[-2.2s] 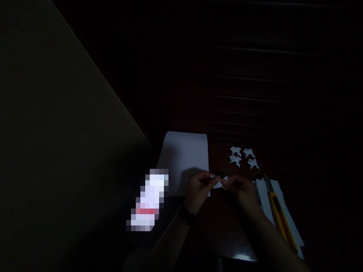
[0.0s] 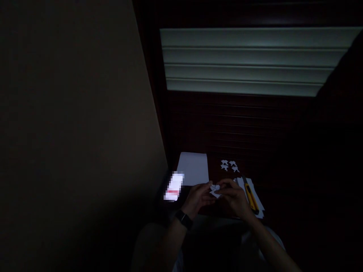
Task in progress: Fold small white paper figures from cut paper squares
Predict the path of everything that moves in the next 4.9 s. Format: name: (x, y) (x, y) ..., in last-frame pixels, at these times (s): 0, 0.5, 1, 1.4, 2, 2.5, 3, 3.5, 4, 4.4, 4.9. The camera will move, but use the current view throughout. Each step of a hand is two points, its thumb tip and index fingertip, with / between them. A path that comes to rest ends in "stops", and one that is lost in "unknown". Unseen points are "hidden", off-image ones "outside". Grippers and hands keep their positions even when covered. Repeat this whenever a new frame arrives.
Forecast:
small white folded paper figure: (215, 190) (215, 192) (218, 191) (221, 187) (225, 189) (224, 191) (221, 190) (220, 188) (216, 181) (208, 172) (211, 167)
left hand: (211, 187)/(214, 186) (213, 185)/(214, 190) (216, 186)/(219, 191) (218, 187)/(222, 189) (221, 188)/(221, 187) (221, 191)/(221, 192) (220, 187)/(221, 189) (218, 185)/(218, 187) (214, 177)/(213, 180) (207, 168)/(207, 171) (210, 167)/(209, 165)
right hand: (221, 193)/(216, 194) (221, 195)/(215, 190) (219, 197)/(217, 193) (222, 190)/(222, 190) (222, 191)/(224, 185) (222, 192)/(224, 184) (220, 193)/(220, 185) (220, 191)/(220, 182) (215, 185)/(214, 173) (210, 174)/(208, 170) (215, 168)/(214, 167)

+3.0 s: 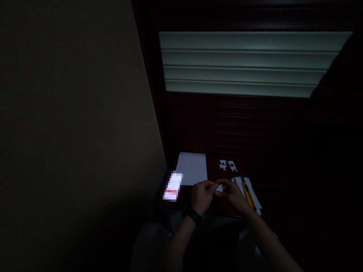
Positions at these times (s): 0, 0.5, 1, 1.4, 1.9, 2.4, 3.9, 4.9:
small white folded paper figure: (219, 188) (218, 187) (214, 180) (206, 171) (209, 167) stops
left hand: (217, 185)/(218, 187) (216, 184)/(216, 186) (212, 176)/(211, 179) (205, 168)/(206, 170) (208, 167)/(208, 165) (209, 170)/(210, 174) (211, 168)/(211, 166) (208, 168)/(209, 167)
right hand: (218, 192)/(217, 184) (217, 190)/(218, 181) (213, 184)/(212, 172) (209, 173)/(207, 169) (213, 168)/(212, 166) (212, 169)/(211, 172) (215, 167)/(213, 168) (212, 170)/(211, 167)

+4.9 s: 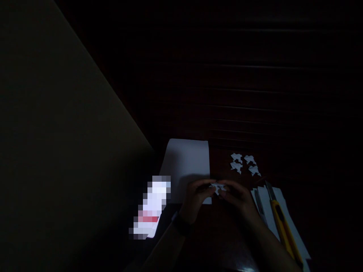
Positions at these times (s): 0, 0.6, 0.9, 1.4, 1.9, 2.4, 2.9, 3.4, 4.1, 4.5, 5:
small white folded paper figure: (218, 188) (218, 188) (218, 188) (219, 191) (221, 193) (220, 196) (221, 193) (222, 194) (223, 196) (222, 193) (221, 192)
left hand: (216, 188)/(217, 182) (217, 189)/(217, 182) (216, 188)/(216, 181) (217, 195)/(218, 186) (219, 194)/(221, 190) (218, 196)/(220, 192) (220, 192)/(223, 189) (222, 196)/(223, 192) (221, 195)/(223, 193) (222, 194)/(224, 194) (221, 191)/(222, 193)
right hand: (223, 192)/(221, 183) (223, 192)/(220, 183) (224, 191)/(220, 182) (224, 192)/(221, 187) (224, 193)/(221, 188) (222, 197)/(221, 193) (223, 196)/(223, 192) (224, 198)/(224, 195) (224, 198)/(226, 193) (224, 197)/(227, 196) (223, 193)/(225, 193)

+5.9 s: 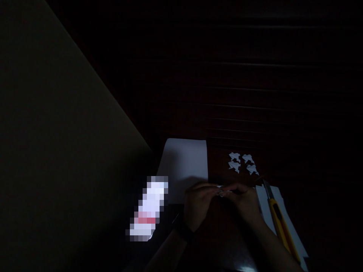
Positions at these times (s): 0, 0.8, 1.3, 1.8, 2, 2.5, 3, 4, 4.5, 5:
small white folded paper figure: (221, 191) (222, 191) (225, 190) (227, 191) (227, 188) (222, 189) (221, 198) (222, 197) (223, 197) (224, 205)
left hand: (217, 190)/(222, 190) (229, 201)/(222, 181) (228, 195)/(225, 184) (226, 194)/(227, 185) (222, 191)/(225, 185) (216, 187)/(221, 187) (218, 193)/(218, 200) (215, 189)/(213, 200) (222, 196)/(221, 204) (222, 196)/(221, 208)
right hand: (222, 192)/(224, 190) (224, 188)/(225, 189) (224, 190)/(227, 192) (225, 191)/(228, 185) (225, 190)/(228, 184) (222, 189)/(224, 186) (221, 198)/(223, 190) (221, 196)/(223, 197) (223, 196)/(222, 193) (224, 206)/(229, 202)

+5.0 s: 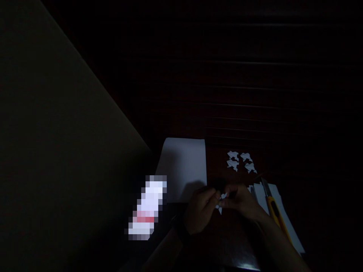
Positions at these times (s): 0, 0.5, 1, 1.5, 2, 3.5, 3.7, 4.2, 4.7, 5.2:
small white folded paper figure: (221, 202) (219, 203) (223, 203) (217, 194) (208, 189) (215, 189) (216, 190) (218, 203) (214, 216) (213, 207)
clear pen with dark tip: (254, 194) (254, 194) (254, 194) (254, 194) (254, 194) (254, 194) (254, 194) (255, 195) (256, 196) (234, 189)
left hand: (219, 194)/(218, 206) (215, 196)/(216, 203) (209, 188)/(215, 197) (210, 192)/(216, 204) (206, 182)/(209, 188) (213, 190)/(213, 189) (214, 191)/(213, 190) (217, 203)/(214, 194) (216, 228)/(217, 214) (231, 238)/(225, 215)
right hand: (221, 204)/(226, 199) (219, 205)/(217, 204) (220, 200)/(219, 202) (221, 198)/(221, 201) (216, 199)/(212, 181) (218, 193)/(221, 194) (219, 190)/(220, 192) (247, 193)/(249, 192) (255, 208)/(250, 201) (228, 194)/(226, 193)

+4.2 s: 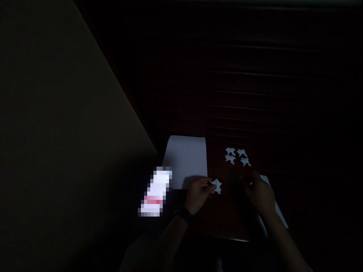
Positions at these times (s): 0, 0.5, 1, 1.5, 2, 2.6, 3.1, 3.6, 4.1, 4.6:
small white folded paper figure: (217, 186) (214, 194) (212, 189) stops
clear pen with dark tip: (248, 183) (249, 182) (230, 175) (226, 177) stops
left hand: (216, 185)/(214, 180) (215, 203)/(216, 193) (227, 212)/(222, 195) (226, 210)/(223, 198) stops
right hand: (241, 179)/(243, 179) (248, 190)/(244, 186) (225, 177)/(224, 178) (219, 176)/(219, 182) (217, 178)/(219, 187) (216, 178)/(218, 186) (216, 178)/(218, 186) (220, 177)/(222, 185) stops

